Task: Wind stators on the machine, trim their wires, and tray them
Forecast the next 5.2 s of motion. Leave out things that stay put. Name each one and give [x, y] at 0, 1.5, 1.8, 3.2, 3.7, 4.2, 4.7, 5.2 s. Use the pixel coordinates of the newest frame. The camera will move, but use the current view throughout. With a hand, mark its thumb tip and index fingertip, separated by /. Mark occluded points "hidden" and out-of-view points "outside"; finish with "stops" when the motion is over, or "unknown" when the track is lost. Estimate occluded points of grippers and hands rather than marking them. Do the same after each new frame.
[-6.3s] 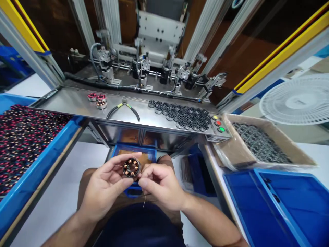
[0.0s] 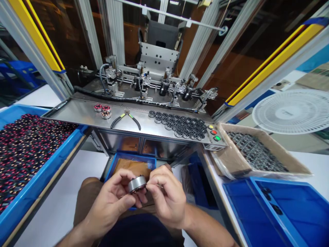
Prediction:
copper-wound stator: [137, 184] [139, 188] [138, 187] [119, 178] [125, 185] [128, 187] [122, 175] [128, 184]
left hand: [134, 196]/[137, 182] [137, 196]/[141, 179] [137, 194]/[138, 178] [116, 195]/[128, 167] [122, 184]/[134, 175] [123, 190]/[136, 171] [122, 184]/[117, 172] [122, 202]/[122, 167]
right hand: [151, 184]/[148, 190] [148, 206]/[153, 171] [147, 194]/[144, 189] [136, 179]/[132, 182] [134, 180]/[132, 183] [137, 178]/[134, 183] [128, 183]/[133, 193] [140, 184]/[123, 189]

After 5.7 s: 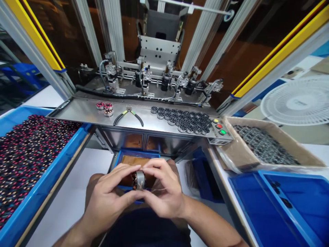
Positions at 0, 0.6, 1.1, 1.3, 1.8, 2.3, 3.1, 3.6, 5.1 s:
copper-wound stator: [138, 180] [137, 182] [137, 181] [133, 189] [111, 173] [98, 174] [112, 173] [114, 175] [116, 179]
green-handled wire cutters: [129, 114] [129, 114] [129, 114] [129, 114] [129, 114] [137, 105] [147, 199] [137, 196] [139, 194]
left hand: [140, 190]/[141, 168] [138, 191]/[137, 173] [132, 185]/[141, 173] [129, 194]/[140, 180] [108, 180]/[108, 166] [94, 177]/[94, 167] [116, 179]/[112, 161] [118, 180]/[116, 164] [114, 186]/[115, 176]
right hand: [145, 190]/[145, 170] [146, 183]/[149, 188] [144, 200]/[153, 192] [145, 185]/[142, 188] [134, 120]/[139, 114] [150, 110]/[148, 107] [152, 213]/[141, 188] [144, 212]/[128, 181] [148, 209]/[131, 182]

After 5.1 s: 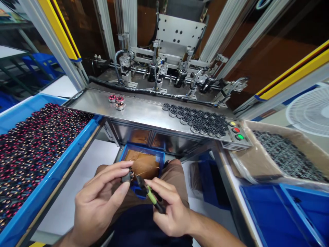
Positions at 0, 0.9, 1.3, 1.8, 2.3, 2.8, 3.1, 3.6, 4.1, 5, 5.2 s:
copper-wound stator: [127, 176] [130, 181] [126, 178] [127, 181] [129, 182] [129, 182] [128, 181] [120, 177] [38, 200] outside outside
green-handled wire cutters: [150, 194] [149, 195] [160, 198] [154, 207] [152, 206] [152, 205] [151, 203] [155, 193] [142, 105] [141, 105] [139, 105]
left hand: [125, 183]/[128, 174] [126, 189]/[130, 179] [123, 185]/[125, 173] [120, 189]/[124, 179] [120, 190]/[124, 182] [122, 188]/[127, 178] [122, 186]/[127, 175] [117, 183]/[119, 169] [36, 206]/[33, 181] outside outside
right hand: [157, 210]/[143, 181] [156, 211]/[143, 181] [163, 233]/[151, 186] [165, 242]/[147, 193] [163, 242]/[144, 194] [163, 237]/[143, 191] [162, 235]/[143, 192] [160, 215]/[145, 189] [141, 112]/[144, 103] stops

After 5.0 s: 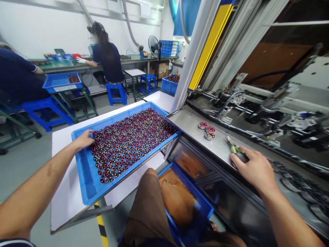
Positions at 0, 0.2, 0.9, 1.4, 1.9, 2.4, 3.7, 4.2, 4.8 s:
green-handled wire cutters: [235, 149] [233, 148] [241, 154] [243, 158] [270, 171] stops
red-wound stator: [203, 126] [203, 126] [203, 126] [198, 121] [231, 238] outside outside outside outside
left hand: [100, 134]/[99, 130] [101, 130]/[99, 127] [205, 122]/[202, 118] [215, 128]/[205, 113] outside/[267, 237] outside/[267, 243] outside/[252, 234] outside outside
right hand: [233, 154]/[239, 149] [232, 153]/[237, 150] [237, 159]/[242, 159] [238, 159]/[242, 157] outside outside outside outside outside

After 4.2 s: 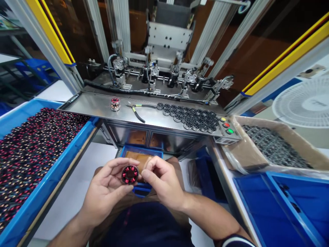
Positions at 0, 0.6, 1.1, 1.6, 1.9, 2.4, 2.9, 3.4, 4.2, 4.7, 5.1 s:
red-wound stator: [130, 174] [128, 180] [129, 178] [124, 175] [125, 178] [124, 182] [124, 182] [129, 187] [129, 182] [131, 175] [126, 176]
left hand: [131, 181]/[129, 160] [132, 187]/[129, 171] [131, 184]/[130, 169] [129, 179]/[124, 162] [130, 183]/[126, 166] [128, 185]/[128, 168] [129, 184]/[127, 168] [132, 193]/[134, 172] [134, 188]/[127, 171] [135, 181]/[128, 165] [130, 181]/[127, 163]
right hand: [142, 170]/[147, 175] [134, 185]/[140, 177] [138, 177]/[143, 166] [133, 186]/[139, 173] [136, 176]/[141, 179] [138, 183]/[137, 177] [136, 191]/[133, 190] [131, 207]/[132, 189] [143, 188]/[140, 182] [140, 171]/[138, 179] [134, 194]/[138, 169]

